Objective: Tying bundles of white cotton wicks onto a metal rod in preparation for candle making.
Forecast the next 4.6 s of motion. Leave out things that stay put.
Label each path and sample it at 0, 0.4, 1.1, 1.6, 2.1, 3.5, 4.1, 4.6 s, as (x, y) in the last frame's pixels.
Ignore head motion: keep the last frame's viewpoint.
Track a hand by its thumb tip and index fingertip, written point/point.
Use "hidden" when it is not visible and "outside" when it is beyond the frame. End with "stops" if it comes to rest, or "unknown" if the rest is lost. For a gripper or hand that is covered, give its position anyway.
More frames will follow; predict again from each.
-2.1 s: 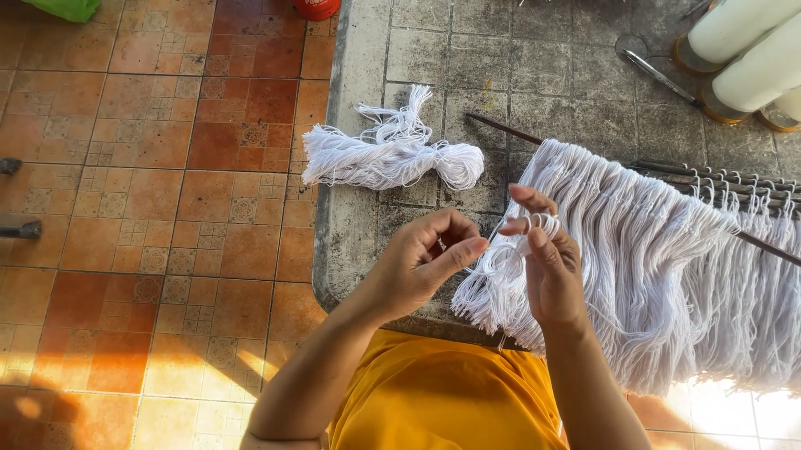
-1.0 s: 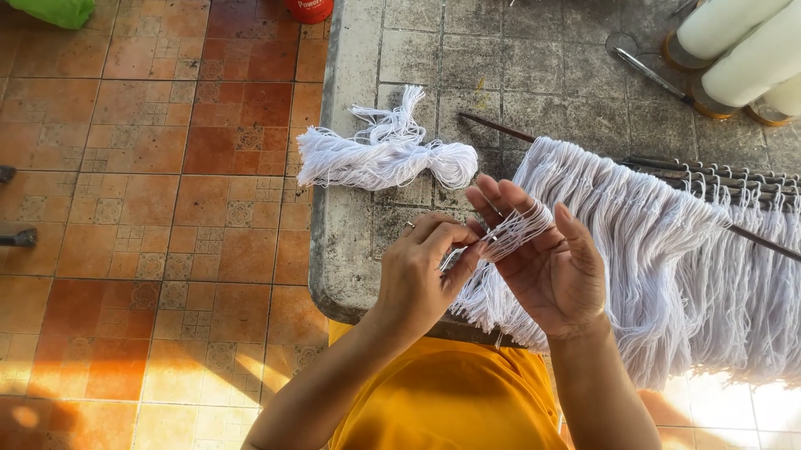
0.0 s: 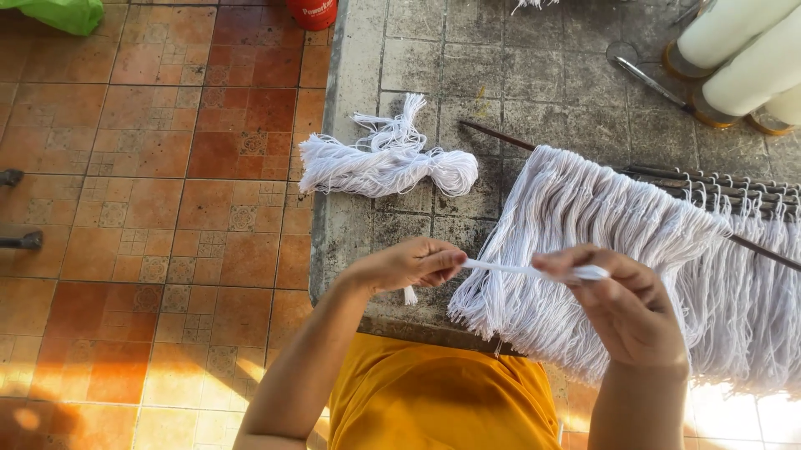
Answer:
large knotted skein of white wicks: (386, 169) (386, 169) (398, 214) (377, 215) (364, 217) (348, 184) stops
small looped bundle of white wicks: (507, 269) (512, 272) (477, 196) (501, 235) (467, 213) (575, 267) (464, 229) (449, 232)
left hand: (458, 261)/(447, 284) (466, 249)/(461, 257) (427, 239)/(422, 211) (347, 238)/(343, 194) (404, 214)/(405, 209) (382, 241)/(392, 228) (388, 249)/(383, 250) (346, 237)/(340, 245)
right hand: (594, 287)/(583, 290) (603, 237)/(593, 250) (441, 224)/(448, 200) (512, 177)/(511, 173) (433, 215)/(437, 205) (592, 203)/(607, 211) (437, 235)/(436, 246) (423, 250)/(430, 248)

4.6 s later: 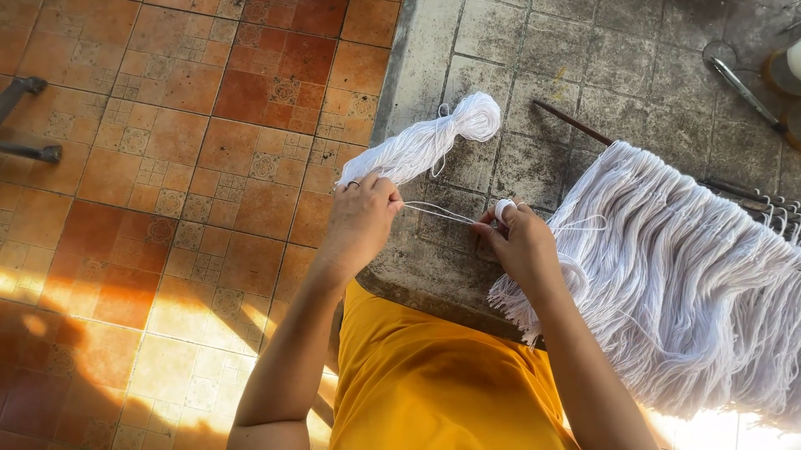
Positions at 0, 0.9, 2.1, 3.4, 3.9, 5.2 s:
small looped bundle of white wicks: (508, 215) (528, 227) (643, 221) (592, 250) (574, 261) (565, 246)
left hand: (403, 202)/(394, 209) (487, 223)/(477, 222) (500, 213)/(498, 219) (550, 278)/(543, 275) (550, 233)/(545, 234) (530, 221)/(524, 228)
right hand: (478, 229)/(484, 228) (486, 239)/(486, 225) (606, 223)/(607, 234) (559, 236)/(563, 236) (550, 250)/(559, 248) (637, 223)/(595, 231)

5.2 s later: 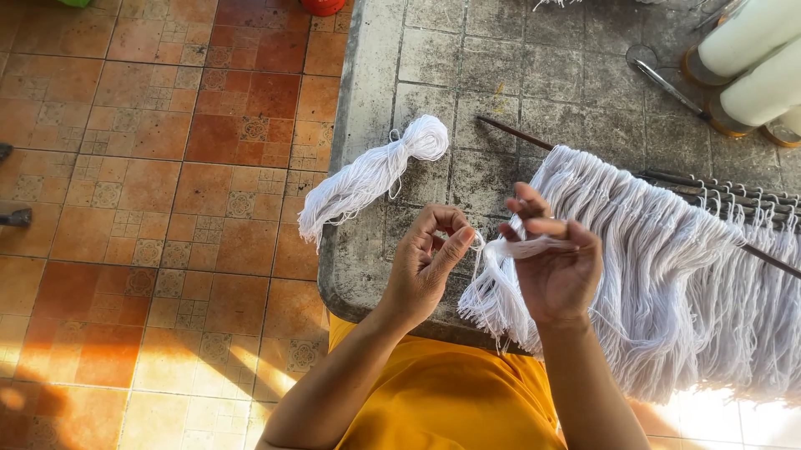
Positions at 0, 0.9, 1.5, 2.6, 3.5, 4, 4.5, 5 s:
small looped bundle of white wicks: (507, 250) (497, 260) (494, 252) (506, 234) (478, 247) (506, 271) (482, 244) (460, 228)
left hand: (468, 231)/(467, 238) (455, 224)/(455, 231) (460, 225)/(455, 230) (492, 246)/(485, 241) (505, 280)/(492, 208) (530, 236)/(527, 226) (489, 177)/(488, 171) (447, 152)/(445, 140)
right hand: (570, 220)/(533, 233) (487, 241)/(477, 234) (487, 255)/(490, 257) (553, 208)/(491, 188) (492, 246)/(493, 243) (535, 237)/(537, 235) (599, 201)/(621, 167) (615, 215)/(618, 189)

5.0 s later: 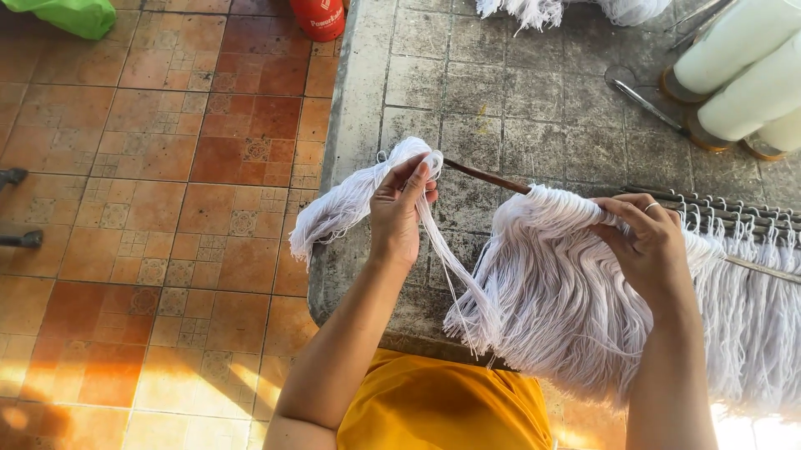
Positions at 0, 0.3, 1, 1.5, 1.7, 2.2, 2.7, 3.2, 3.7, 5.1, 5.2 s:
large knotted skein of white wicks: (352, 199) (352, 199) (352, 199) (352, 199) (345, 200) (368, 221) (360, 220) (358, 219) (361, 207) stops
small looped bundle of white wicks: (441, 244) (442, 247) (503, 248) hidden hidden hidden hidden hidden hidden hidden hidden
few thin white wick strands: hidden hidden hidden hidden hidden hidden hidden (439, 252) (474, 250) (411, 253) (411, 253)
left hand: (425, 171)/(424, 160) (432, 170)/(426, 164) (511, 228)/(517, 214) (427, 262)/(430, 270) (397, 192)/(392, 159) (405, 223)/(418, 211) (405, 224)/(418, 219) (402, 222)/(412, 208) (452, 247)/(485, 231) (364, 242)/(356, 244) (363, 242)/(356, 244)
right hand: (593, 230)/(594, 204) (592, 234)/(593, 208) (592, 225)/(594, 200) (574, 210)/(582, 181) (495, 224)/(491, 196) (455, 227)/(456, 221) (435, 228)/(438, 225) (472, 289)/(470, 286) (478, 250)/(487, 236) (419, 265)/(423, 262) (419, 265)/(424, 263)

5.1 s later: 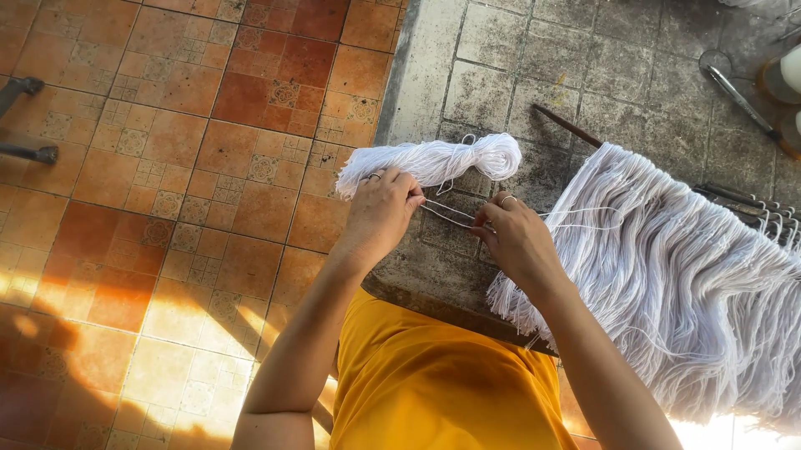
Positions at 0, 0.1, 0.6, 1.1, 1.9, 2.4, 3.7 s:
few thin white wick strands: (469, 219) (470, 218) (476, 220) (544, 223) (546, 225) (542, 225) (582, 216)
left hand: (422, 200)/(413, 201) (421, 199)/(413, 201) (455, 229)/(442, 225) (529, 241)/(524, 230) (535, 235)/(529, 233) (525, 237)/(523, 236) (548, 240)/(563, 253)
right hand: (475, 232)/(480, 230) (475, 233)/(481, 231) (455, 243)/(454, 217) (547, 221)/(518, 205) (546, 223)/(521, 207) (542, 223)/(522, 206) (623, 207)/(604, 198)

